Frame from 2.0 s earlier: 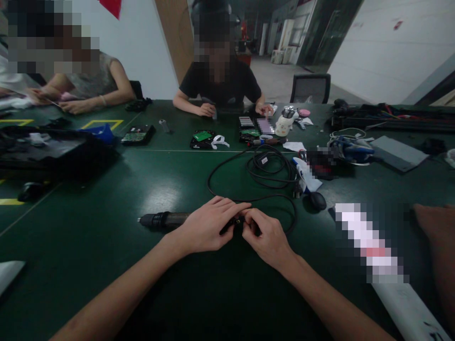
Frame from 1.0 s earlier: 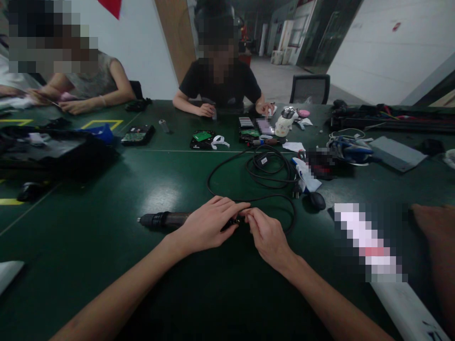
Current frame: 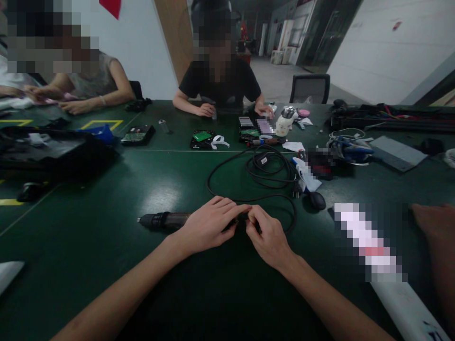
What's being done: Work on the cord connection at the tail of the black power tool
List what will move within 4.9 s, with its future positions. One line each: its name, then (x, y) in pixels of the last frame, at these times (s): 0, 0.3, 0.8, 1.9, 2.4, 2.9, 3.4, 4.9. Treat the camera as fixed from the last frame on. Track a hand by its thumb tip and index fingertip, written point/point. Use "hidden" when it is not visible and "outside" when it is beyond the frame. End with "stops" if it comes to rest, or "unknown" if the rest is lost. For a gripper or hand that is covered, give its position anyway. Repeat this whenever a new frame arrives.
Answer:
black corded electric screwdriver: (191, 222) (191, 222) (191, 222) (191, 222) (191, 222) (191, 221) (190, 224) (110, 219)
left hand: (236, 224)/(251, 207) (236, 224)/(251, 205) (235, 224)/(251, 205) (237, 224)/(252, 206) (237, 224)/(252, 205) (237, 223)/(252, 207) (236, 227)/(237, 221) (196, 233)/(200, 225)
right hand: (251, 221)/(250, 225) (248, 222)/(245, 220) (249, 221)/(246, 221) (248, 222)/(243, 221) (248, 222)/(243, 222) (249, 222)/(243, 222) (245, 225)/(242, 223) (238, 238)/(231, 229)

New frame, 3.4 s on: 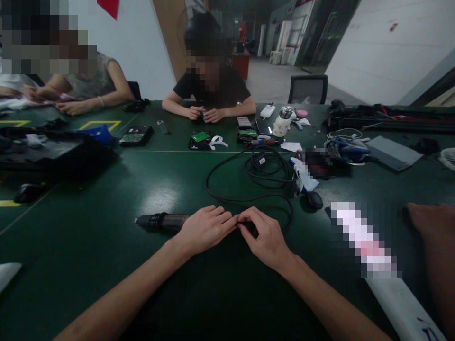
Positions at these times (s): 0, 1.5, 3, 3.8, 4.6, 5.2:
black corded electric screwdriver: (188, 224) (108, 220) (179, 222) (182, 214) stops
left hand: (234, 226)/(235, 220) (194, 232)/(198, 225) (212, 209)/(210, 218) (223, 223)/(229, 216) stops
right hand: (243, 224)/(240, 222) (235, 237)/(228, 228) (239, 227)/(234, 225) (238, 222)/(234, 220) stops

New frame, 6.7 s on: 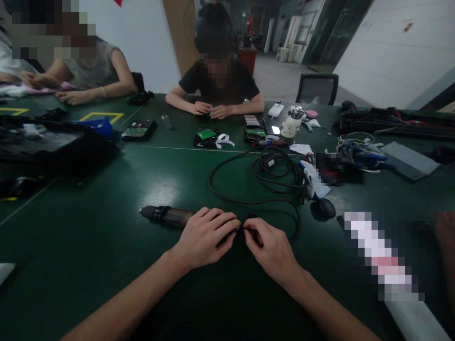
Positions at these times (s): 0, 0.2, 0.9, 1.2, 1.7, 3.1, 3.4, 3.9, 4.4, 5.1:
right hand: (248, 232)/(243, 229) (248, 232)/(244, 230) (248, 231)/(243, 229) (247, 232)/(239, 230) (246, 232)/(244, 238) (251, 239)/(248, 239) (249, 236)/(242, 229) stops

